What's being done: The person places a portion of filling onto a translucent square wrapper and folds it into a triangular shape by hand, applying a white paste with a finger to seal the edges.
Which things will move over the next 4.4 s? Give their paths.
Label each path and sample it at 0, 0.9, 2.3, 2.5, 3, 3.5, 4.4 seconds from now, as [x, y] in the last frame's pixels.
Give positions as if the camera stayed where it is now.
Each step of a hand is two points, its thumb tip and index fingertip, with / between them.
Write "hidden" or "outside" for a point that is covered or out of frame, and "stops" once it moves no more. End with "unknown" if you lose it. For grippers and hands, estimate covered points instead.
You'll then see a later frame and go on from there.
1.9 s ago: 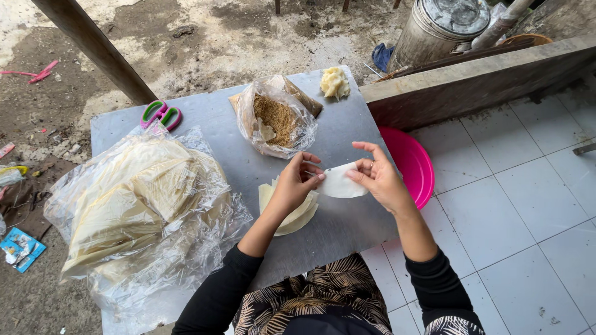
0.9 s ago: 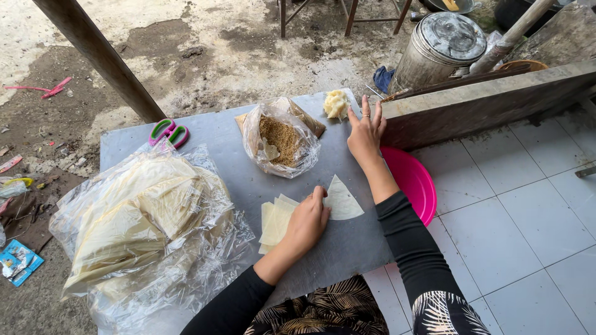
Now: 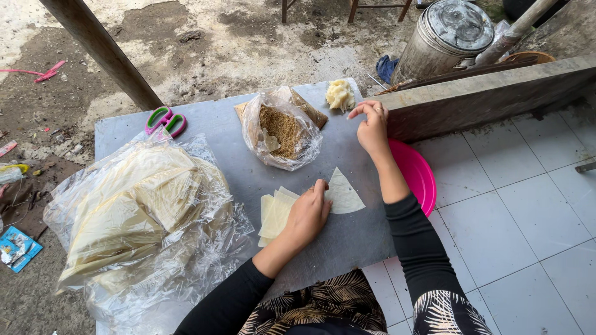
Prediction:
right hand: [367, 124]/[352, 118] [360, 174]/[340, 168] [363, 112]/[347, 106] [363, 112]/[348, 100] [357, 112]/[341, 109] [362, 151]/[346, 151] [365, 184]/[345, 173]

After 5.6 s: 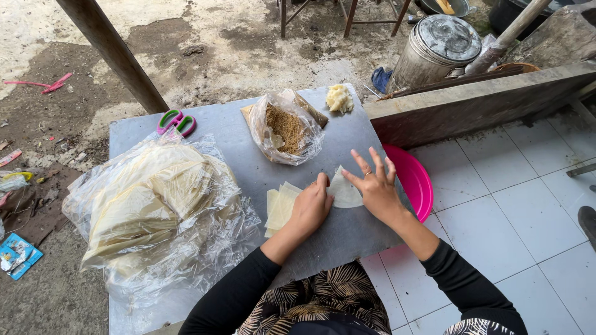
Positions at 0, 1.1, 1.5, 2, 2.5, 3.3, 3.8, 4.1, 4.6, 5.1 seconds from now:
small pale scoop piece: [276, 140] [276, 140] [278, 138] [282, 135] [286, 132] [282, 135] [280, 137] [282, 138] [287, 128] [325, 154]
left hand: [333, 196]/[326, 183] [331, 198]/[326, 186] [331, 198]/[326, 188] [331, 197]/[326, 188] [330, 198]/[325, 188] [310, 165]/[293, 161] [281, 152]/[283, 153] [278, 148]/[280, 147] [302, 162]/[295, 161] [314, 177]/[306, 169]
right hand: [368, 179]/[345, 171] [310, 150]/[301, 135] [275, 153]/[270, 134] [291, 151]/[275, 148] [285, 134]/[287, 130] [281, 113]/[271, 106] [280, 133]/[273, 131] [285, 137]/[278, 134] [292, 126]/[284, 122] [328, 152]/[319, 149]

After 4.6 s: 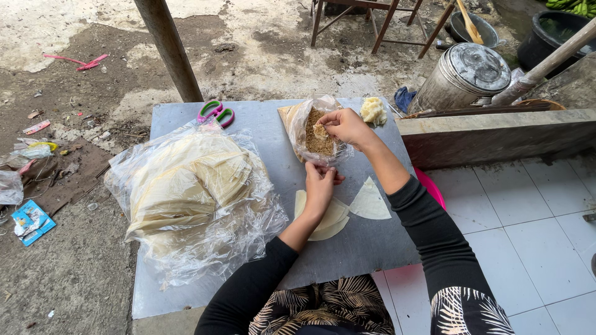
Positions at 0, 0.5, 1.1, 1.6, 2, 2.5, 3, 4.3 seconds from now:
small pale scoop piece: [320, 131] [356, 162] [370, 198] [369, 199] [365, 159] [321, 143] [314, 143] [314, 143]
left hand: [332, 167]/[324, 164] [343, 183]/[336, 174] [355, 201]/[351, 194] [354, 201]/[349, 195] [355, 201]/[350, 192] [355, 204]/[350, 192] [357, 204]/[349, 192] [362, 203]/[362, 188]
right hand: [326, 130]/[319, 125] [361, 160]/[352, 156] [380, 196]/[372, 189] [386, 202]/[376, 192] [373, 157]/[369, 150] [316, 138]/[325, 134] [323, 137]/[329, 131] [384, 204]/[397, 192]

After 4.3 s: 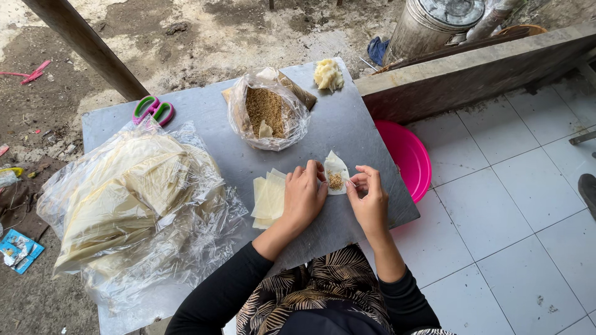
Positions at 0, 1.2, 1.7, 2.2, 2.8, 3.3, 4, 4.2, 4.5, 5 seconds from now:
translucent triangular pastry wrapper: [335, 175] [334, 171] [332, 170] [334, 168] [333, 168] [335, 166] [331, 160] [330, 151] [334, 151] [418, 159]
left hand: [324, 185]/[321, 170] [328, 185]/[329, 182] [333, 180]/[325, 166] [326, 180]/[326, 178] [329, 178]/[323, 175] [330, 175]/[325, 174] [314, 161]/[304, 147] [313, 162]/[304, 149] [312, 161]/[303, 147] [288, 172]/[277, 161]
right hand: [347, 182]/[358, 168] [336, 196]/[337, 180] [338, 177]/[340, 169] [341, 181]/[339, 175] [337, 176]/[341, 172] [340, 173]/[341, 169] [346, 173]/[338, 151] [346, 150]/[333, 127] [335, 155]/[333, 127] [429, 134]/[428, 130]

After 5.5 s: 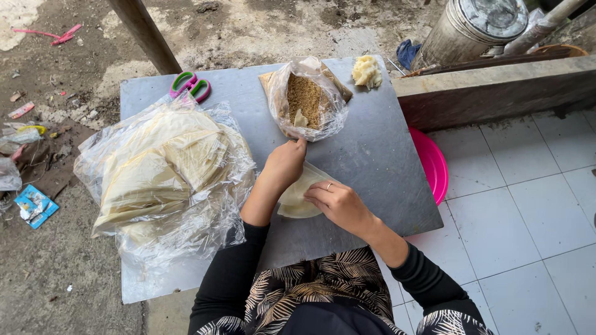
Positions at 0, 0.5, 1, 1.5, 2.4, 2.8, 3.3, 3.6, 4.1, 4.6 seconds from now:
translucent triangular pastry wrapper: [303, 191] [304, 186] [319, 179] [379, 146] [367, 168] stops
left hand: [294, 155]/[299, 147] [305, 180]/[298, 155] [286, 196]/[286, 159] [328, 158]/[319, 144] [359, 172]/[349, 169] [361, 176]/[348, 166] [359, 178]/[345, 166] [356, 174]/[347, 169] [360, 170]/[351, 168] [358, 175]/[346, 166]
right hand: [311, 200]/[308, 195] [308, 200]/[309, 193] [335, 168]/[330, 173] [382, 149]/[388, 139] [386, 95]/[377, 74] [384, 93]/[371, 79] [387, 91]/[378, 84] [388, 112]/[371, 101] [384, 104]/[371, 88] [385, 95]/[368, 87]

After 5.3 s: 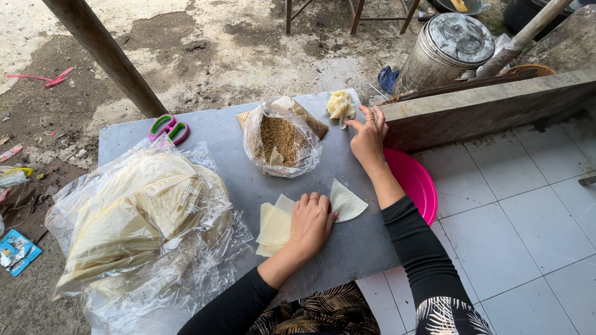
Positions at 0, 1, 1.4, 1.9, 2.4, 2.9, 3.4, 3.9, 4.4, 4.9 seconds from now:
left hand: [336, 213]/[326, 209] [332, 210]/[324, 201] [331, 210]/[324, 202] [331, 211]/[323, 201] [330, 212]/[323, 202] [329, 212]/[323, 202] [329, 212]/[324, 203] [330, 211]/[323, 202] [324, 195]/[308, 187] [297, 186]/[268, 177]
right hand: [362, 133]/[346, 127] [360, 189]/[336, 183] [355, 194]/[340, 184] [353, 194]/[333, 183] [357, 202]/[336, 188] [362, 208]/[343, 193] [361, 208]/[349, 206] [366, 216]/[343, 210] [281, 162]/[276, 154] [275, 157]/[277, 149]

